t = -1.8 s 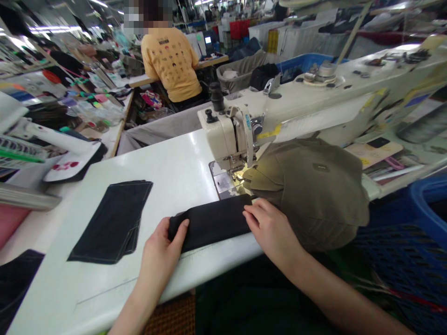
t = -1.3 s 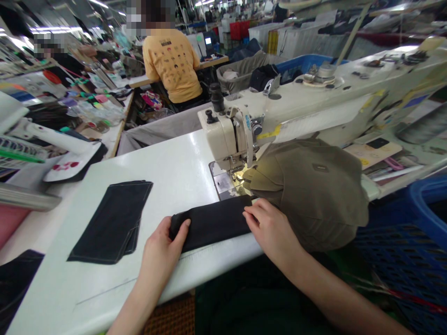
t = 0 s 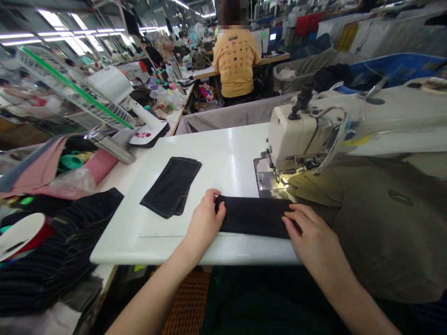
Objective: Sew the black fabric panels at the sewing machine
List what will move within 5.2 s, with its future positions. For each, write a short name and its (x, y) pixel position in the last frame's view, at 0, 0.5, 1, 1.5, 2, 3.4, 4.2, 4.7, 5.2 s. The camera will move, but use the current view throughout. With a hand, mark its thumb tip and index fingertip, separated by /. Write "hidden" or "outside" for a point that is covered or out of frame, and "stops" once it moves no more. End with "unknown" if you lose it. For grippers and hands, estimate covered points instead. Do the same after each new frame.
black fabric panel: (254, 216) (255, 207) (257, 179) (263, 173) (263, 172) (259, 155) (244, 195) stops
left hand: (220, 204)/(220, 195) (233, 199)/(234, 191) (266, 195)/(269, 188) (268, 190)/(276, 181) (270, 190)/(275, 180) (268, 182)/(273, 176) (276, 195)/(279, 190) (278, 195)/(280, 190) (276, 216)/(284, 208)
right hand: (288, 216)/(284, 218) (279, 220)/(274, 214) (274, 222)/(270, 210) (275, 212)/(273, 199) (276, 210)/(276, 197) (277, 207)/(274, 194) (279, 207)/(276, 198) (279, 206)/(275, 197) (284, 215)/(276, 203)

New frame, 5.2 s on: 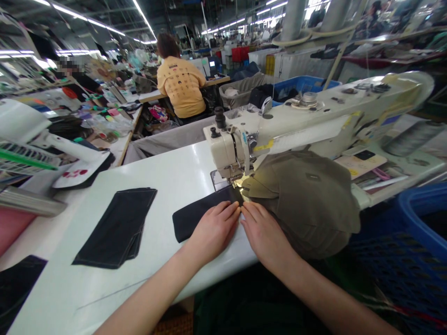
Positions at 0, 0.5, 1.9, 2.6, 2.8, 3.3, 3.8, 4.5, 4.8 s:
black fabric panel: (206, 210) (204, 199) (218, 225) (206, 221) (204, 211) (204, 209) (204, 210) (208, 204) (206, 198)
left hand: (237, 224)/(244, 214) (233, 207)/(237, 198) (206, 207)/(199, 206) (234, 217)/(243, 203) (228, 207)/(240, 196) (226, 204)/(237, 192) (228, 205)/(238, 195) (234, 224)/(242, 213) (230, 212)/(237, 204)
right hand: (244, 220)/(237, 211) (239, 211)/(235, 201) (236, 232)/(226, 219) (241, 227)/(235, 218) (240, 218)/(236, 211) (238, 213)/(235, 206) (238, 213)/(235, 205) (242, 221)/(238, 210) (238, 216)/(236, 204)

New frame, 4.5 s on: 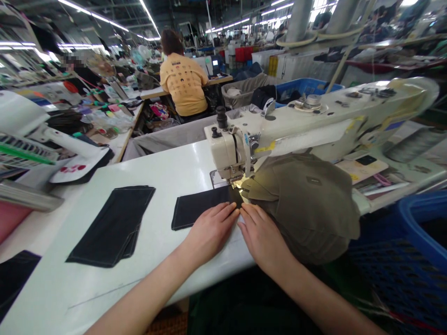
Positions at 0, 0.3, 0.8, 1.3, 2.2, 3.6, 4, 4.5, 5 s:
black fabric panel: (206, 205) (205, 198) (201, 183) (231, 239) (234, 233) (226, 206) (218, 217) (185, 221) (115, 227)
left hand: (232, 225)/(241, 215) (229, 214)/(236, 205) (220, 193)/(230, 188) (230, 208)/(234, 199) (232, 205)/(237, 195) (230, 209)/(237, 196) (211, 209)/(206, 205) (179, 209)/(178, 203) (148, 199)/(141, 191)
right hand: (241, 223)/(236, 211) (237, 217)/(234, 205) (236, 215)/(233, 205) (236, 218)/(231, 208) (238, 217)/(232, 206) (239, 215)/(234, 205) (237, 242)/(243, 252) (238, 249)/(241, 256) (271, 223)/(271, 217)

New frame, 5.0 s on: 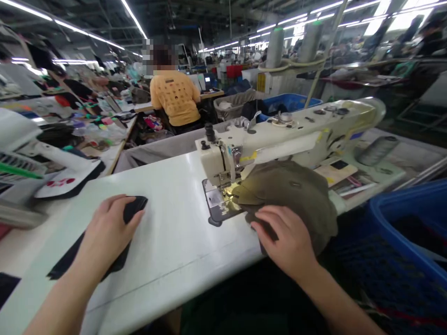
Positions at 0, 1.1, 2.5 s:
left hand: (141, 209)/(135, 202) (251, 220)/(267, 197) (178, 243)/(175, 254)
right hand: (257, 225)/(257, 220) (284, 218)/(278, 221) (233, 233)/(232, 224)

